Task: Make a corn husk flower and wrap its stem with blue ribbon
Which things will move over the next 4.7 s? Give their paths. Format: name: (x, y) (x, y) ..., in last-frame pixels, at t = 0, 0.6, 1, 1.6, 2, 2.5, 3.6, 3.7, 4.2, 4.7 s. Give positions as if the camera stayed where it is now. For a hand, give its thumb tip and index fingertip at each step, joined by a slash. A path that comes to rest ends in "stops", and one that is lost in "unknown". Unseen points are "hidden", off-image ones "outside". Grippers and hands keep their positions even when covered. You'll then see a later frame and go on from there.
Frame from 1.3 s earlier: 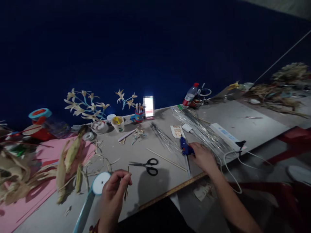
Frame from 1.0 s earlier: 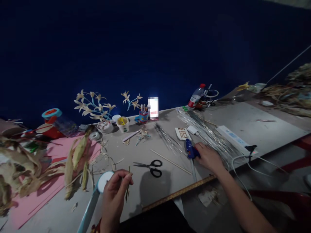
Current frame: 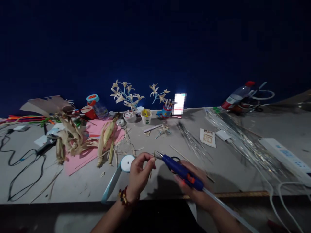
blue hot glue gun: (184, 173) (181, 176) (180, 179) (181, 184) (180, 183) (181, 181) (181, 181) (181, 181) (182, 181) (183, 182)
thin flower stem: (152, 166) (150, 171) (149, 175) (149, 175) (149, 176) (150, 176) stops
right hand: (177, 177)/(177, 167) (174, 176)/(174, 171) (177, 176)/(173, 169) (182, 173)/(175, 171) (183, 172)/(175, 172) (184, 171)/(179, 173) stops

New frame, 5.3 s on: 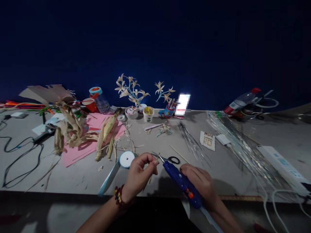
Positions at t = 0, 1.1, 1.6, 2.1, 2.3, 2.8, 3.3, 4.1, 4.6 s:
blue hot glue gun: (184, 184) (185, 183) (210, 161) (216, 162) (218, 163) stops
thin flower stem: (152, 173) (152, 173) (141, 170) (133, 167) (143, 166) (142, 163) (141, 158) (150, 160) (153, 164)
small corn husk petal: hidden hidden hidden hidden hidden hidden (147, 131) (156, 157) (159, 158)
left hand: (157, 160)/(155, 166) (157, 160)/(154, 166) (144, 158)/(143, 163) (135, 156)/(135, 161) (143, 159)/(143, 165) (143, 157)/(143, 164) (141, 152)/(141, 158) (151, 154)/(152, 158) (155, 157)/(155, 159)
right hand: (186, 172)/(179, 174) (187, 172)/(181, 173) (216, 171)/(212, 160) unknown

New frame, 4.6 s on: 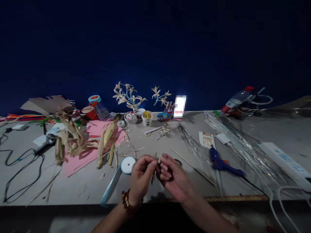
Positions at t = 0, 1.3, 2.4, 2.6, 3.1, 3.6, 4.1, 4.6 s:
thin flower stem: (154, 168) (155, 176) (155, 183) stops
small corn husk petal: (159, 162) (160, 165) (164, 166) stops
left hand: (155, 161)/(155, 163) (161, 166)/(158, 171) (160, 168)/(158, 175) (160, 168)/(159, 175) stops
right hand: (161, 158)/(165, 162) (162, 169)/(162, 170) (165, 163)/(164, 165) (165, 164)/(163, 165) (167, 163)/(164, 166) (168, 164)/(166, 162) stops

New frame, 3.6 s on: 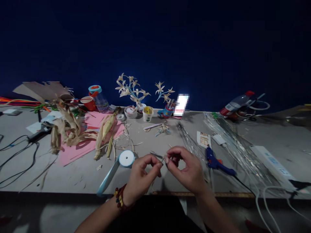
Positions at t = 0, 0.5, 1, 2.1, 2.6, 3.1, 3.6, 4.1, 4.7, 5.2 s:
thin flower stem: (156, 175) (155, 175) (155, 175) (154, 174) (153, 177) (153, 178) (159, 172) (150, 167) (152, 167) (154, 168)
small corn husk petal: (167, 160) (167, 160) (165, 159) (159, 158) (159, 163) (160, 163) (162, 157) (154, 155) (156, 156) (159, 157)
left hand: (161, 162)/(159, 171) (160, 163)/(159, 172) (159, 163)/(158, 171) (160, 163)/(157, 167) (158, 167)/(154, 175) (159, 169)/(156, 175) (159, 165)/(159, 168) (151, 163)/(152, 166) (150, 165)/(152, 167) (152, 166)/(155, 170)
right hand: (169, 159)/(168, 157) (167, 158)/(166, 157) (167, 158)/(166, 156) (167, 161)/(166, 156) (159, 168)/(160, 166) (159, 170)/(161, 169) (159, 162)/(162, 165) (158, 160)/(158, 157) (155, 162)/(156, 160) (158, 164)/(160, 164)

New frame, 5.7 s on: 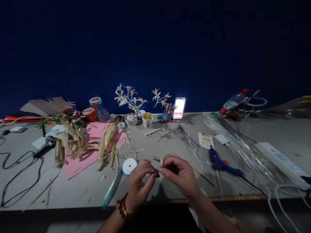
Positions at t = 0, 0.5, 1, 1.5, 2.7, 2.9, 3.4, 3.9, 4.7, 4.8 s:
blue hot glue gun: (220, 164) (220, 164) (220, 164) (219, 161) (212, 174) (192, 179) (186, 178) stops
thin flower stem: (156, 175) (156, 174) (152, 174) (149, 171) (154, 174) (155, 176) (155, 178) stops
small corn husk petal: (161, 163) (160, 162) (155, 159) (150, 156) (156, 153) stops
left hand: (155, 173)/(157, 177) (155, 172)/(157, 176) (152, 169)/(154, 174) (149, 166)/(150, 169) (156, 161)/(156, 167) (155, 162)/(156, 168) (155, 163)/(155, 169) stops
right hand: (160, 169)/(162, 171) (159, 168)/(160, 167) (172, 152)/(171, 153) (228, 169)/(222, 159) (202, 177)/(197, 170) (182, 183)/(180, 173) (178, 180)/(178, 178) (178, 179)/(179, 177) (178, 180)/(180, 183) (178, 181)/(180, 183)

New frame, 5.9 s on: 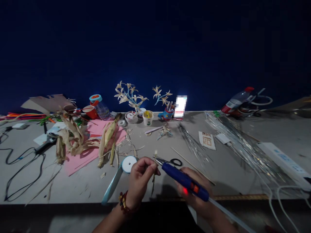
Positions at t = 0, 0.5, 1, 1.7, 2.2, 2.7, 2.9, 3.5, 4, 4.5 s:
blue hot glue gun: (186, 181) (187, 180) (224, 158) (222, 163) stops
thin flower stem: (154, 178) (155, 178) (142, 170) (141, 174) (137, 171) (150, 166) (151, 168) (153, 168) stops
small corn husk petal: (156, 153) (157, 153) (140, 149) (139, 153) (135, 151) (148, 150) (149, 151) (151, 151) (153, 151) (155, 152)
small corn husk petal: hidden hidden hidden hidden (147, 138) (154, 155) (154, 160) (156, 170) stops
left hand: (155, 163)/(155, 168) (155, 163)/(155, 168) (141, 159)/(140, 161) (139, 162)/(140, 167) (135, 160)/(137, 165) (148, 158)/(149, 161) (149, 162)/(150, 164) (154, 161)/(152, 163) stops
right hand: (178, 182)/(179, 182) (178, 180)/(179, 178) (223, 163)/(224, 158) (160, 142)/(157, 142) (148, 137)/(149, 138) (156, 158)/(158, 159) (157, 164)/(159, 166) (160, 166)/(160, 174) (158, 168)/(157, 174) (158, 174)/(160, 173)

